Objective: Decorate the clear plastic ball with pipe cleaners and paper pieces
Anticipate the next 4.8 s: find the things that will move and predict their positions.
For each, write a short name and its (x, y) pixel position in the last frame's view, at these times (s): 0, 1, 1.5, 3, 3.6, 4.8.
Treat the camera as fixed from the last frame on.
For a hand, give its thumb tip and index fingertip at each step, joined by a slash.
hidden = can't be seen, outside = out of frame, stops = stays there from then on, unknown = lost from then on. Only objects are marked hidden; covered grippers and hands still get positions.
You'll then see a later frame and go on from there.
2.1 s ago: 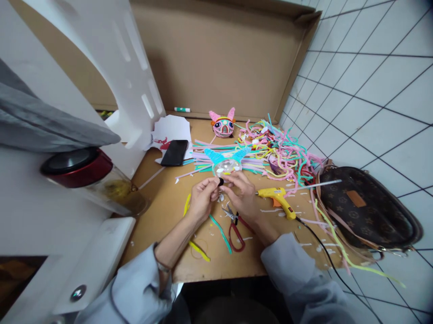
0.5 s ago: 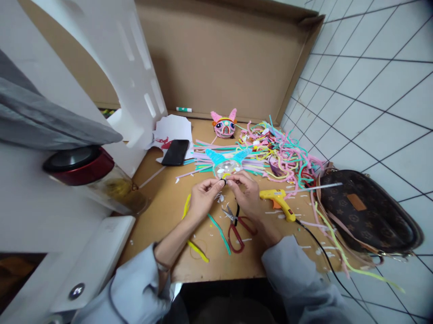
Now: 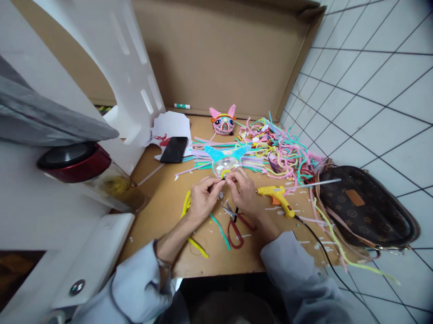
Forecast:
short black pipe cleaner: (236, 212) (236, 212) (236, 212) (234, 210) (229, 193) (230, 174)
left hand: (225, 183)/(226, 186) (225, 179)/(224, 182) (224, 178)/(222, 187) (201, 178)/(203, 180) (211, 169)/(209, 183) (223, 178)/(222, 176)
right hand: (229, 179)/(227, 185) (220, 185)/(217, 178) (221, 184)/(216, 176) (230, 199)/(234, 200) (230, 183)/(227, 186) (240, 172)/(232, 173)

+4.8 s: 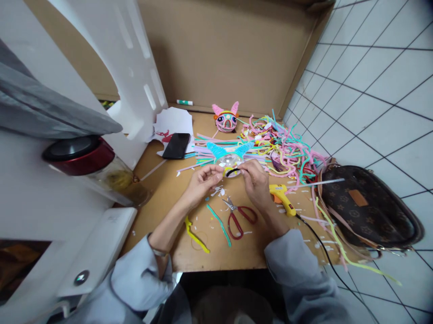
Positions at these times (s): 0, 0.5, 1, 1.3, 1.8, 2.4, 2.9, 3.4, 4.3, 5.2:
short black pipe cleaner: (232, 171) (235, 177) (232, 174) (234, 174) (233, 175) (231, 174) (236, 177) stops
left hand: (226, 175)/(224, 173) (232, 187)/(235, 185) (232, 184)/(228, 180) (233, 186)/(230, 181) (231, 185)/(232, 183) (229, 182)/(229, 171) (230, 181)/(231, 179) (228, 181)/(228, 180) (228, 182)/(228, 182) (229, 180)/(230, 175)
right hand: (242, 169)/(234, 170) (239, 172)/(232, 174) (237, 172)/(232, 175) (240, 170)/(235, 173) (236, 172)/(231, 175) (235, 173)/(232, 177) (230, 175)/(229, 181) (228, 180)/(226, 182) (231, 177)/(230, 179) (230, 176)/(228, 176)

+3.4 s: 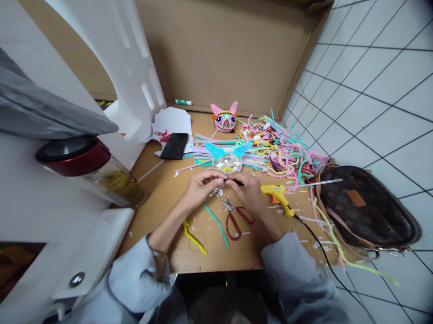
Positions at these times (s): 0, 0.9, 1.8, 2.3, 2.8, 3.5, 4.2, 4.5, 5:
short black pipe cleaner: (235, 181) (236, 180) (234, 179) (226, 176) (225, 177) (224, 177) (232, 181) (230, 179) (225, 180)

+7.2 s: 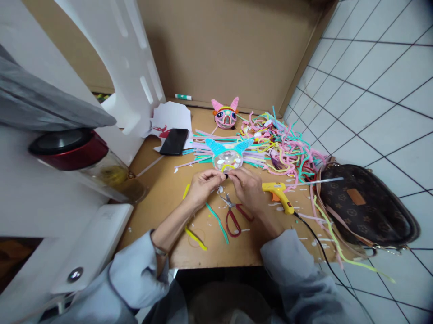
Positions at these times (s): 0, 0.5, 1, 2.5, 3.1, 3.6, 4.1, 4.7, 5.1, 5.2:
right hand: (231, 175)/(225, 177) (228, 177)/(224, 178) (228, 178)/(223, 179) (227, 179)/(225, 178) (226, 182)/(222, 182) (231, 175)/(226, 175) (222, 179)/(225, 182) (227, 178)/(227, 179) (226, 182)/(225, 181) (226, 182)/(224, 182)

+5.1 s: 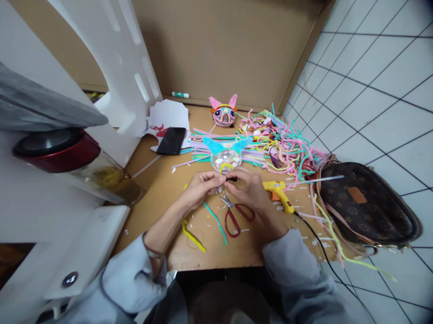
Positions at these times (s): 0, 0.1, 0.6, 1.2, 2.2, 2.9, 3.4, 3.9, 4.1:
right hand: (225, 182)/(223, 180) (225, 182)/(222, 182) (229, 174)/(226, 179) (222, 180)/(222, 182) (228, 176)/(222, 177) (224, 179)/(223, 179) (229, 179)/(224, 180) (227, 176)/(226, 181) (228, 175)/(225, 179)

